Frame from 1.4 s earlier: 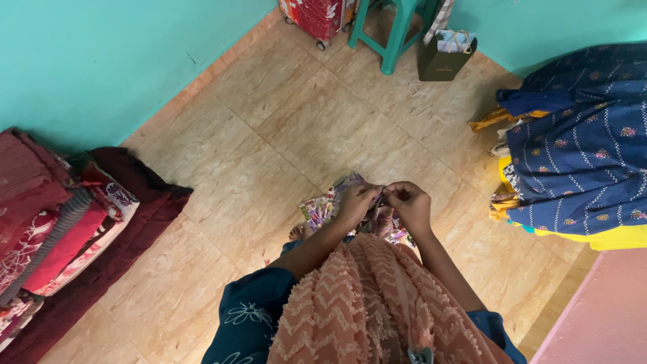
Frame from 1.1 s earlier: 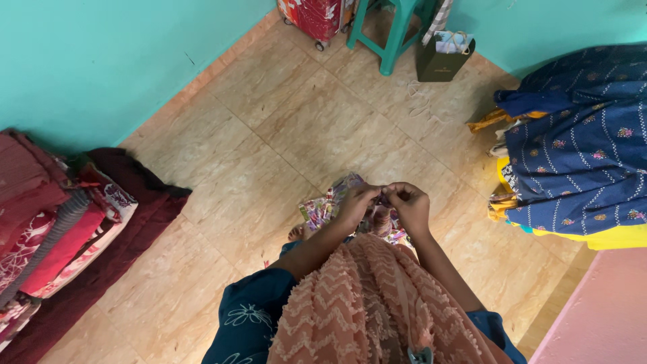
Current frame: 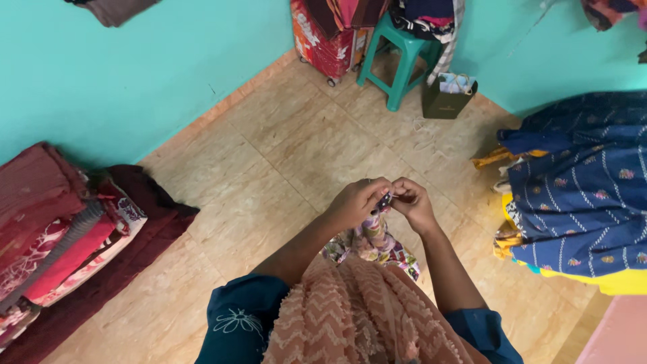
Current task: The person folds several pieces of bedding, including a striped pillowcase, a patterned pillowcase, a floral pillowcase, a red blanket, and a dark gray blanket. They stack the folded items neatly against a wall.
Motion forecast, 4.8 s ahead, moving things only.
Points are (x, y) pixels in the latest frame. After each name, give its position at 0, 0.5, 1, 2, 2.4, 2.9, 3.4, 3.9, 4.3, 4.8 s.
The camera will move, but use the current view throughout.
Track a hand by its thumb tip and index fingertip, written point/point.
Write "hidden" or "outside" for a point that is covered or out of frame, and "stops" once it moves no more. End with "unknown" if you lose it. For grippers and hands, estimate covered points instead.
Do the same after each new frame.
purple multicolored patterned cloth: (372, 235) (350, 228) (304, 213) (288, 212) (303, 213) (299, 207) (284, 208) (288, 208) (296, 208) (322, 223)
left hand: (384, 191)/(388, 188) (344, 176)/(349, 174) (261, 161)/(268, 164) (259, 156)/(265, 158) (263, 158)/(269, 160) (229, 159)/(234, 159) (208, 136)/(214, 138) (221, 133)/(226, 136) (229, 138)/(235, 140) (342, 202)/(343, 188)
right hand: (387, 201)/(388, 193) (369, 201)/(363, 199) (326, 206)/(318, 202) (297, 224)/(295, 213) (313, 212)/(314, 205) (333, 198)/(334, 196) (332, 210)/(340, 215) (350, 212)/(356, 213) (363, 206)/(373, 205) (346, 189)/(356, 187)

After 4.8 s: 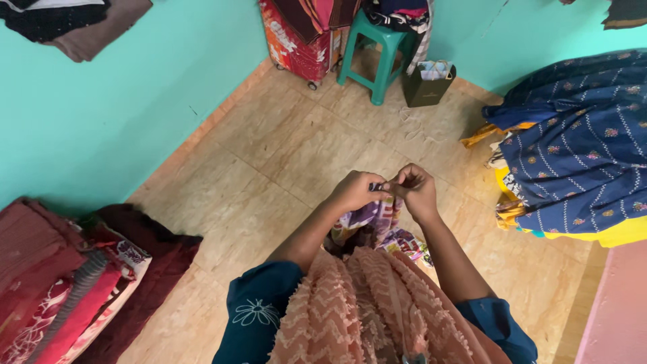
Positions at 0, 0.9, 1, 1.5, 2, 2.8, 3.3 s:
purple multicolored patterned cloth: (372, 222) (362, 206) (360, 202) (339, 202) (353, 202) (334, 190) (306, 259)
left hand: (389, 198)/(385, 185) (338, 150)/(331, 149) (324, 147)/(318, 147) (253, 151)/(248, 150) (234, 153)/(232, 154) (160, 202)/(159, 193) (179, 309)/(168, 309)
right hand: (389, 185)/(399, 182) (410, 198)/(409, 189) (418, 195)/(418, 183) (452, 187)/(450, 179) (530, 148)/(525, 145) (493, 72)/(492, 76) (377, 177)/(361, 162)

